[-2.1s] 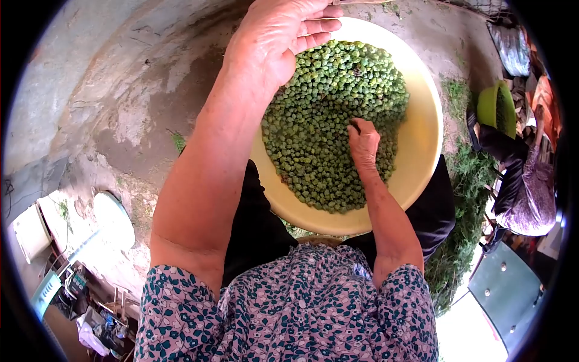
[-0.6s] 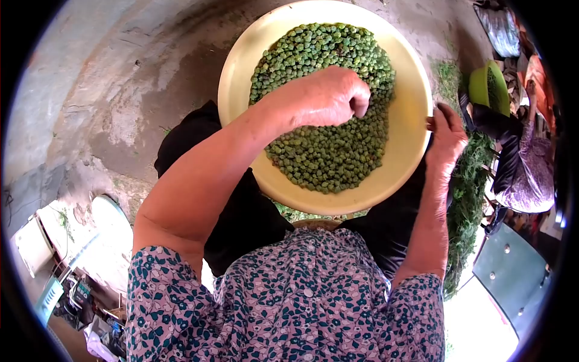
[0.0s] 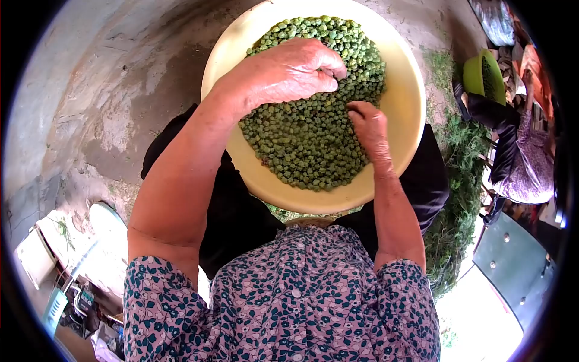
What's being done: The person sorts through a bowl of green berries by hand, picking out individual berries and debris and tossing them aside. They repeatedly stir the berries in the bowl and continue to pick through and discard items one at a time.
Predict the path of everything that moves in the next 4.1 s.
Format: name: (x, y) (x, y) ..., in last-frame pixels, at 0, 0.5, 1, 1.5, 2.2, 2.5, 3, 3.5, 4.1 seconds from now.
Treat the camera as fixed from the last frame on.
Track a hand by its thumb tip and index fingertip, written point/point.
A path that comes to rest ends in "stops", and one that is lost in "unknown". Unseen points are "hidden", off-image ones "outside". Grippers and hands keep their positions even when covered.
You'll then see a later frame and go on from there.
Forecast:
small green berry: hidden hidden hidden hidden hidden hidden hidden (358, 121) (315, 193)
left hand: (332, 83)/(340, 71) (330, 87)/(338, 74) (338, 117)/(341, 104) (327, 73)/(330, 59) (319, 55)/(323, 43) (319, 59)/(320, 46) (323, 59)/(324, 46) (326, 93)/(327, 80) (312, 192)/(314, 189)
right hand: (352, 111)/(350, 104) (368, 147)/(368, 142) (365, 144)/(365, 138) (448, 120)/(450, 111) (307, 132)/(308, 118) (335, 161)/(336, 150) (341, 104)/(348, 106) (352, 121)/(356, 115) (320, 197)/(318, 197)

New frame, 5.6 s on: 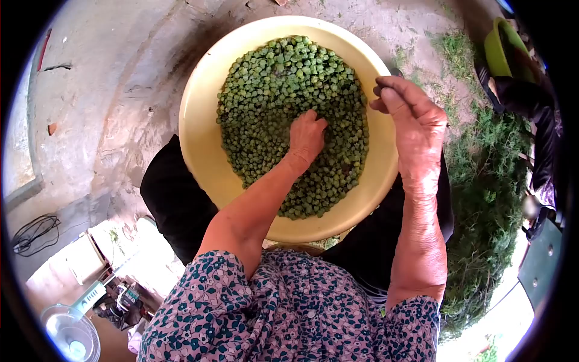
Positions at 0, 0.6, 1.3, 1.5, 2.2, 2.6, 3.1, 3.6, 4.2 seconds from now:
left hand: (320, 132)/(323, 125) (323, 132)/(322, 127) (298, 165)/(301, 164) (296, 183)/(293, 181) (287, 193)/(289, 179) (265, 143)/(249, 131) (305, 208)/(306, 190) (240, 145)/(233, 141) (243, 143)/(238, 144)
right hand: (384, 92)/(379, 79) (417, 83)/(411, 70) (308, 178)/(314, 169) (307, 190)/(311, 183) (342, 159)/(339, 141) (346, 142)/(344, 124) (345, 143)/(342, 125) (347, 142)/(342, 124) (337, 140)/(335, 123)

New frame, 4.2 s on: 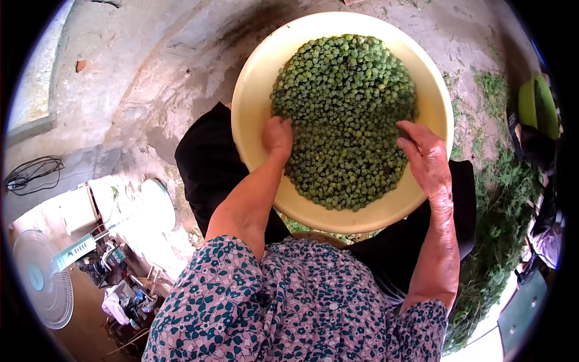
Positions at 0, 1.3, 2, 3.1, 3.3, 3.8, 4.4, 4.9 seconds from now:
left hand: (289, 124)/(281, 124) (285, 126)/(285, 126) (287, 127)/(285, 125) (293, 130)/(294, 127) (296, 129)/(295, 129) (252, 218)/(254, 218) (230, 44)/(237, 43) (209, 28)/(218, 25)
right hand: (401, 141)/(402, 126) (387, 149)/(386, 134) (388, 151)/(389, 135) (393, 150)/(394, 136) (397, 156)/(400, 143) (334, 179)/(335, 169) (288, 163)/(288, 158) (265, 194)/(266, 188)

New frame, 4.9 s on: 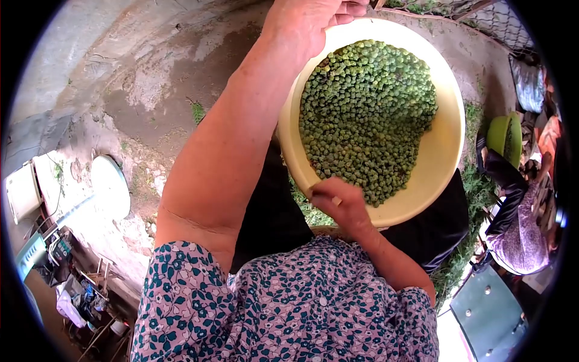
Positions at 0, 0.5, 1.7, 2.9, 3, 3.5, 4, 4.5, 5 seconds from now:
small green berry: hidden hidden hidden (347, 102) (361, 96) (422, 101) hidden hidden hidden
left hand: outside outside outside outside (387, 15)/(391, 15) (400, 103)/(403, 96) (396, 95)/(410, 88) (401, 90)/(410, 78) (396, 86)/(403, 71)
right hand: (319, 191)/(319, 184) (324, 119)/(322, 116) (317, 132)/(312, 118) (353, 94)/(349, 95) (369, 92)/(364, 92) (435, 104)/(424, 100) (438, 135)/(434, 132) (322, 152)/(330, 134) (379, 146)/(380, 136)

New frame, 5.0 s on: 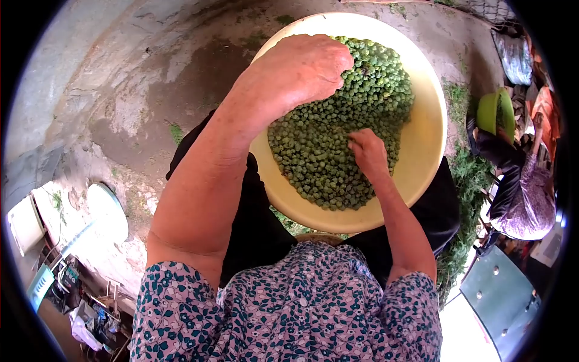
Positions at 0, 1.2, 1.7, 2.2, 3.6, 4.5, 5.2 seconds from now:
left hand: (341, 85)/(347, 66) (335, 84)/(338, 68) (335, 84)/(337, 67) (338, 86)/(338, 68) (341, 111)/(352, 105) (347, 85)/(352, 68) unknown
right hand: (351, 146)/(351, 135) (332, 126)/(337, 121) (345, 125)/(348, 122) (311, 127)/(314, 126) (471, 139)/(462, 130) (298, 174)/(295, 166) (278, 154)/(280, 134)

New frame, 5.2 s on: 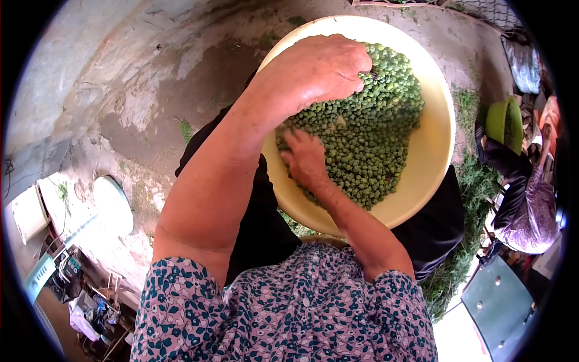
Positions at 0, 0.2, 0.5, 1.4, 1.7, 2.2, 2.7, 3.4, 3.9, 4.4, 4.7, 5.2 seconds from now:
small green berry: hidden hidden hidden hidden hidden (351, 115) (352, 113) (379, 118) hidden hidden hidden hidden
right hand: (287, 155)/(290, 135) (312, 140)/(313, 128) (343, 111)/(349, 106) (407, 127)/(405, 124) (446, 130)/(441, 123) (347, 115)/(352, 112) (348, 113)/(353, 112) (372, 125)/(377, 123) (410, 126)/(412, 124) (427, 129)/(429, 124) (357, 143)/(368, 130) (396, 125)/(400, 124)

